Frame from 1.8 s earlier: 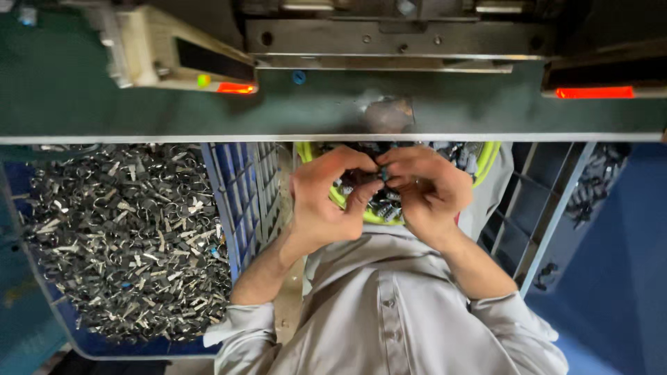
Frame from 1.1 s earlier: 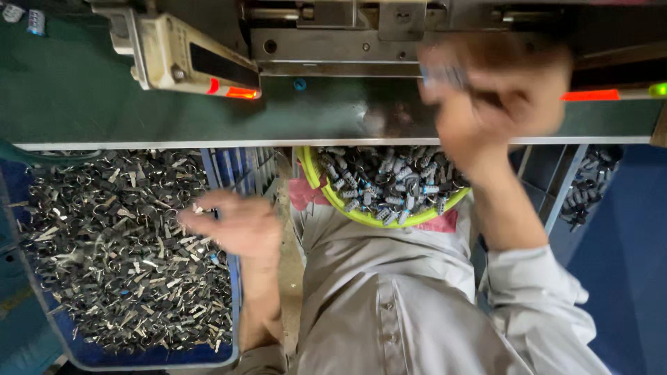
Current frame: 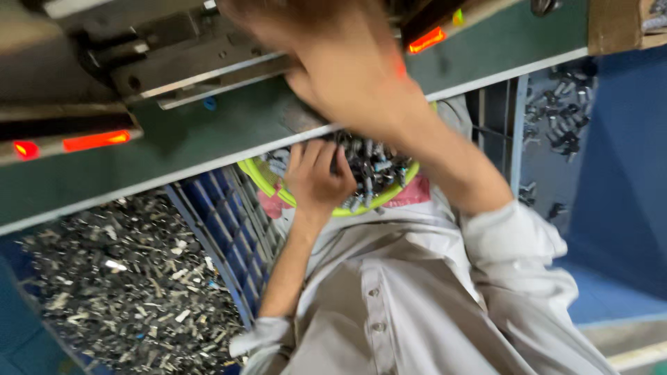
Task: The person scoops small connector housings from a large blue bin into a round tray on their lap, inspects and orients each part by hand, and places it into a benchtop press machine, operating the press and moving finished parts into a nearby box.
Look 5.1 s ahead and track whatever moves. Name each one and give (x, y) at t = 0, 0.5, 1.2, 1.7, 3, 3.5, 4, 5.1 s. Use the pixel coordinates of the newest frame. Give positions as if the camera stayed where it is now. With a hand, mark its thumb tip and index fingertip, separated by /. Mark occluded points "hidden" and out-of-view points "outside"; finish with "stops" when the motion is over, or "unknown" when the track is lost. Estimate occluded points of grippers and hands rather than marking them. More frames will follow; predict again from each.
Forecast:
grey lock cylinder with blue end: hidden (372, 164) (364, 140) hidden hidden hidden hidden hidden
black-headed keys on a ring: hidden (336, 174) (293, 184) (293, 214) hidden hidden hidden hidden
grey lock cylinder with blue end: hidden hidden hidden hidden hidden hidden (353, 169) (349, 152)
left hand: (338, 151)/(335, 148) (324, 175)/(323, 164) (297, 190)/(293, 178) (274, 206)/(301, 196) (315, 179)/(312, 171) (351, 156)/(364, 135) (342, 176)/(331, 167) (305, 224)/(303, 212)
right hand: (323, 79)/(286, 54) (363, 170)/(364, 154) (358, 135)/(379, 114) unknown

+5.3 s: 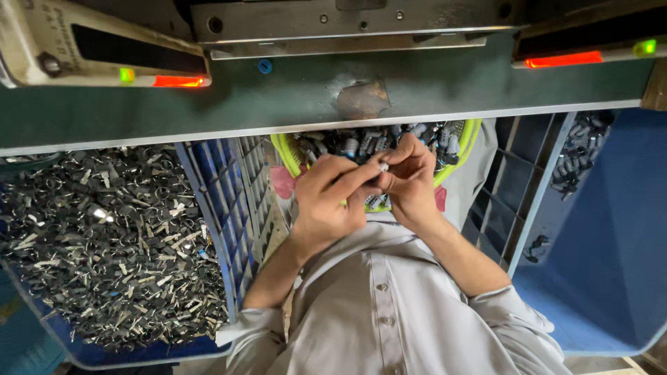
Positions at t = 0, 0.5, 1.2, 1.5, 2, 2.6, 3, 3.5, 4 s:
grey lock cylinder with blue end: (382, 166) (386, 166) (548, 120) outside hidden hidden hidden hidden hidden
grey lock cylinder with blue end: hidden hidden hidden hidden (391, 177) (380, 161) (384, 44) hidden hidden
left hand: (372, 185)/(376, 168) (372, 193)/(370, 181) (357, 190)/(357, 187) (359, 191)/(357, 187) (367, 179)/(354, 163) (245, 201)/(248, 193) (344, 206)/(345, 189) (396, 179)/(399, 169) (386, 170)/(383, 162)
right hand: (382, 172)/(394, 157) (391, 167)/(406, 165) (548, 123)/(562, 120) outside (379, 178)/(380, 162) (387, 156)/(394, 149) (393, 55)/(392, 50) (397, 44)/(397, 42) (406, 158)/(415, 148)

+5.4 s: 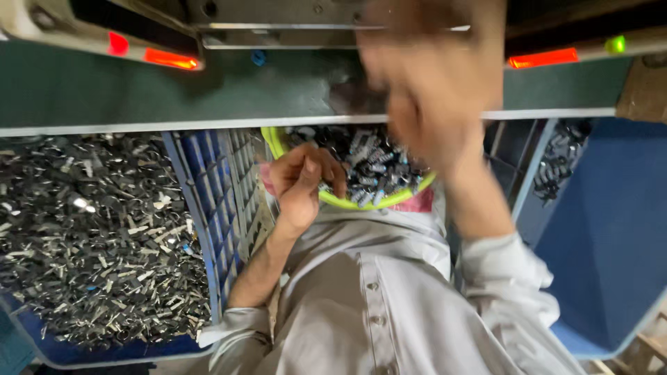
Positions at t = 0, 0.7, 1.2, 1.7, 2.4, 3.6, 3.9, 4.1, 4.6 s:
grey lock cylinder with blue end: hidden hidden hidden hidden hidden (372, 212) (354, 171) (355, 171) (424, 161)
black-headed keys on a ring: hidden hidden hidden hidden hidden (357, 218) (330, 183) (329, 178) (379, 203)
left hand: (308, 163)/(323, 175) (334, 176)/(342, 165) (348, 190)/(338, 178) (356, 170)/(352, 171) (335, 196)/(358, 176) (356, 214)/(358, 204) (341, 176)/(339, 167) (342, 177)/(340, 170) (380, 208)/(374, 197)
right hand: (395, 75)/(385, 67) (359, 158)/(374, 144) unknown

